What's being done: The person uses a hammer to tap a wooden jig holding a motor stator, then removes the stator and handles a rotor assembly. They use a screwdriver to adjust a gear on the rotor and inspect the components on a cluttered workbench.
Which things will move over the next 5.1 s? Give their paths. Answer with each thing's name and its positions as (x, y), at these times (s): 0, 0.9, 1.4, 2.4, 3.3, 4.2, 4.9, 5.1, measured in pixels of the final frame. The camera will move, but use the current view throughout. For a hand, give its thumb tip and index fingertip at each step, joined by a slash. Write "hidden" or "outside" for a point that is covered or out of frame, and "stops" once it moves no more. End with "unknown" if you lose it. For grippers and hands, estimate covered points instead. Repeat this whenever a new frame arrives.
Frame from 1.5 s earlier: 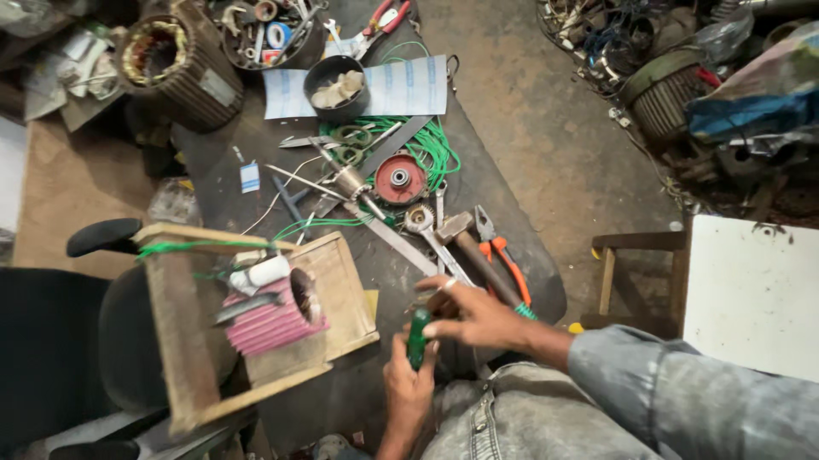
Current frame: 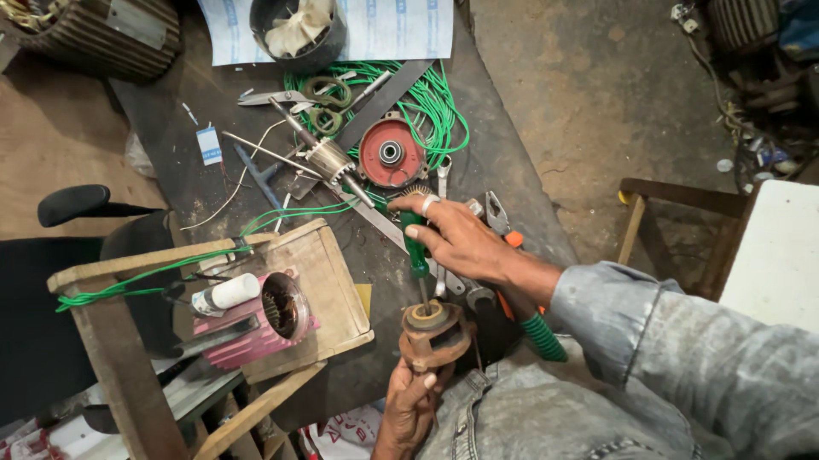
green-handled screwdriver: (417, 256) (423, 247) (415, 231) (410, 238) (416, 252) (324, 210) (289, 202) (289, 202)
hammer with green-wrapped handle: (517, 304) (517, 304) (505, 266) (462, 246) (497, 237) (490, 239) (485, 264) (485, 264)
left hand: (431, 381)/(433, 339) (407, 317)/(385, 294) (421, 261)/(421, 241) (417, 272)/(416, 247) (421, 275)/(419, 252) (341, 225)/(327, 219) (398, 366)/(396, 354) (421, 391)/(405, 368)
right hand: (414, 233)/(393, 206) (426, 245)/(405, 206) (482, 265)/(487, 202) (406, 209)/(402, 183) (406, 183)/(409, 185) (481, 258)/(466, 209) (472, 373)/(423, 307) (464, 347)/(428, 298)

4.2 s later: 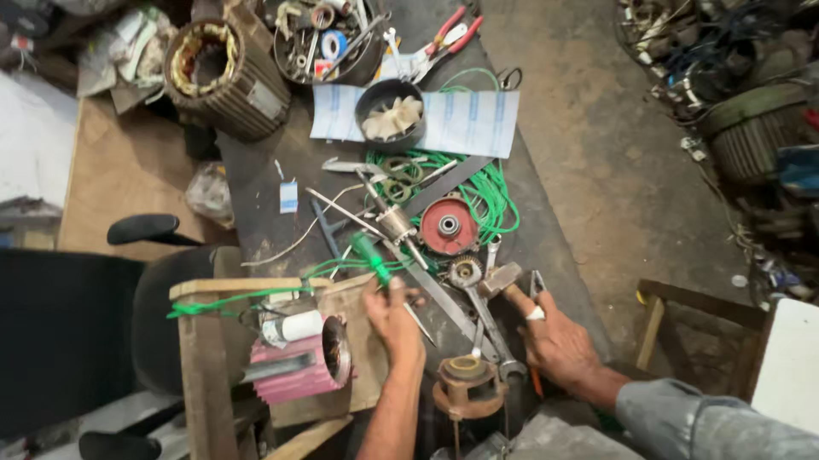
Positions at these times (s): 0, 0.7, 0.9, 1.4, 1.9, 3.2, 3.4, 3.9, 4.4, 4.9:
green-handled screwdriver: (380, 268) (348, 257) (348, 257) (348, 257) (348, 257) (348, 257) (348, 257) (348, 257) hidden hidden
hammer with green-wrapped handle: (531, 313) (525, 335) stops
rusty motor end bracket with long bolts: (468, 388) (465, 394) (464, 388) (451, 385) (441, 374) hidden hidden (444, 374) stops
small steel ball bearing: hidden hidden hidden hidden (365, 442) (467, 410) (466, 408) (410, 345) (366, 211) (422, 225)
left hand: (393, 283)/(379, 276) (420, 432)/(419, 420) outside/(430, 434) (440, 427)/(436, 414) (338, 456)/(357, 449) (378, 404)/(441, 367) (374, 391)/(438, 357) (400, 344)/(407, 319) (379, 202)/(372, 207) (446, 229)/(436, 214)
right hand: (519, 330)/(509, 284) (506, 443)/(465, 368) (497, 416)/(466, 362) (475, 409)/(454, 361) (456, 393)/(451, 337) (509, 457)/(494, 374) outside (527, 377)/(516, 361) (638, 456)/(651, 430) outside

